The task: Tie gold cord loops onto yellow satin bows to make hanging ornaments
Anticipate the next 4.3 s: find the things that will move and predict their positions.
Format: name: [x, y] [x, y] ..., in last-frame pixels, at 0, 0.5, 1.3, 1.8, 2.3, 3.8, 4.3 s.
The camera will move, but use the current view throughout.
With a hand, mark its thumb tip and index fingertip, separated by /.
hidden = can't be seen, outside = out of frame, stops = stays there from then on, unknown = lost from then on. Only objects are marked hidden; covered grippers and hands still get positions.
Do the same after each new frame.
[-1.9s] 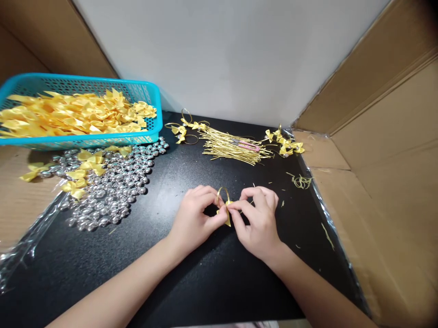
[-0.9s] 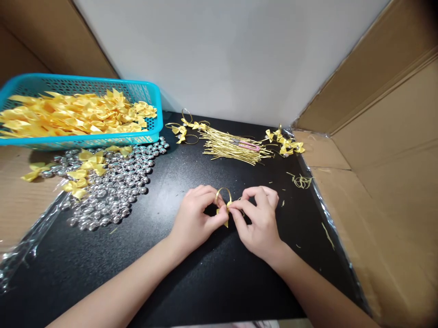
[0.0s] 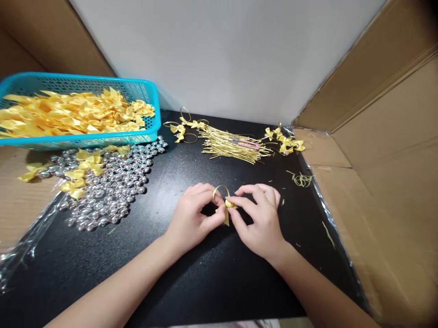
left hand: [222, 203]/[221, 212] [223, 206]/[222, 214] [218, 203]/[218, 211] [223, 205]/[222, 213] [223, 213]/[224, 215] [230, 206]/[225, 213] [231, 210]/[221, 204]
right hand: [232, 206]/[229, 203] [234, 205]/[231, 211] [253, 204]/[248, 207] [239, 207]/[235, 206] [235, 222]/[237, 210] [236, 217]/[228, 225] [240, 212]/[232, 217]

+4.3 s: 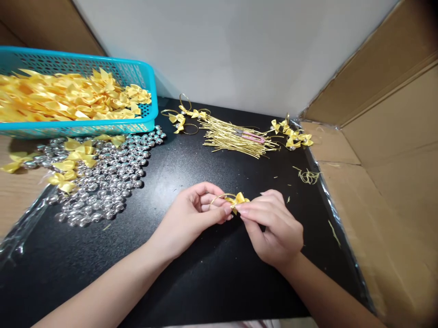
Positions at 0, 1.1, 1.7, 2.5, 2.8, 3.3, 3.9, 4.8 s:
yellow satin bow with gold loop: [237, 201] [232, 205] [236, 207] [232, 215] [231, 217] [231, 202] [227, 197] [232, 200]
left hand: [235, 209]/[224, 201] [235, 214]/[220, 205] [235, 211]/[220, 205] [230, 214]/[218, 206] [229, 218]/[217, 204] [227, 206]/[212, 195] [232, 209]/[221, 202] [234, 210]/[222, 201]
right hand: [246, 211]/[238, 217] [238, 209]/[235, 216] [242, 207]/[242, 211] [239, 213]/[237, 221] [238, 215]/[234, 224] [247, 209]/[246, 203] [239, 202]/[235, 203] [241, 205]/[236, 212]

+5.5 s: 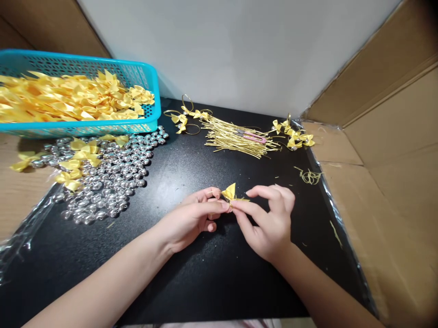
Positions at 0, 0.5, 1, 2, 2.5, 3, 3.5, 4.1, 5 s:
yellow satin bow with gold loop: [230, 195] [230, 199] [232, 199] [237, 207] [237, 210] [233, 211] [231, 218] [235, 218] [238, 215]
left hand: [237, 205]/[222, 201] [238, 212]/[224, 204] [237, 212]/[225, 204] [241, 215]/[234, 214] [240, 211]/[236, 219] [233, 207]/[228, 214] [232, 211]/[227, 220] [233, 211]/[227, 217] [232, 210]/[233, 213]
right hand: [238, 205]/[234, 206] [238, 205]/[236, 210] [239, 205]/[236, 211] [240, 204]/[238, 211] [236, 204]/[236, 211] [243, 202]/[237, 202] [236, 214]/[237, 215] [242, 214]/[238, 212] [246, 208]/[243, 213]

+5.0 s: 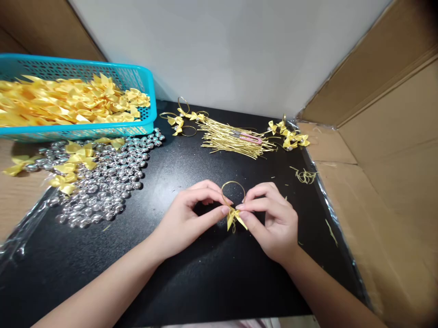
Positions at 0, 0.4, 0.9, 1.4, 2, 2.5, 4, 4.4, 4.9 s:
yellow satin bow with gold loop: [233, 215] [229, 212] [228, 214] [227, 212] [229, 208] [231, 203] [233, 211] [233, 212] [235, 216]
left hand: [228, 210]/[229, 214] [228, 207]/[222, 220] [228, 206]/[223, 222] [224, 206]/[221, 217] [227, 204]/[223, 217] [224, 206]/[228, 213] [224, 211]/[227, 217] [228, 213]/[230, 210] [229, 208]/[231, 216]
right hand: [241, 208]/[238, 213] [238, 210]/[234, 216] [237, 212]/[232, 218] [233, 210]/[230, 217] [234, 207]/[231, 211] [240, 209]/[238, 216] [243, 213]/[245, 224] [245, 210]/[245, 221] [246, 209]/[248, 221]

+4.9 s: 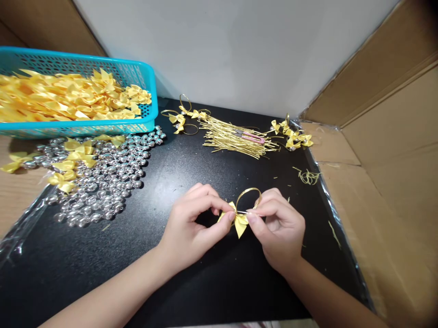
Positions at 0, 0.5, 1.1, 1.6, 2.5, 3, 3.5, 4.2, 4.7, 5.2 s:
left hand: [232, 209]/[234, 217] [234, 214]/[235, 218] [232, 211]/[233, 221] [230, 209]/[232, 223] [229, 210]/[230, 222] [232, 216]/[232, 224] [230, 215]/[229, 223] [233, 218]/[237, 217] stops

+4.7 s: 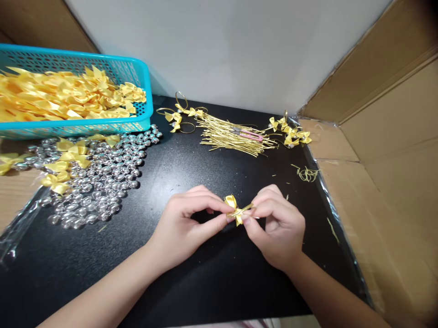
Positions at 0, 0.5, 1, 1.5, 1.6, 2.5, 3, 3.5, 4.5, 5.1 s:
yellow satin bow with gold loop: [235, 210] [236, 211] [235, 208] [234, 209] [234, 209] [233, 210] [232, 213] [232, 227] [227, 223] [232, 228]
left hand: [230, 216]/[236, 218] [231, 217]/[237, 220] [229, 214]/[233, 214] [229, 213]/[231, 218] [230, 213]/[231, 219] [227, 211]/[228, 218] [226, 214]/[226, 223] [227, 222]/[227, 232] [222, 217]/[220, 224] [230, 222]/[225, 228]
right hand: [246, 210]/[253, 227] [242, 214]/[247, 229] [242, 208]/[246, 221] [239, 210]/[245, 221] [239, 210]/[245, 222] [239, 210]/[244, 220] [250, 212]/[245, 186] [235, 216]/[235, 227] [238, 223]/[233, 225] [241, 215]/[240, 223]

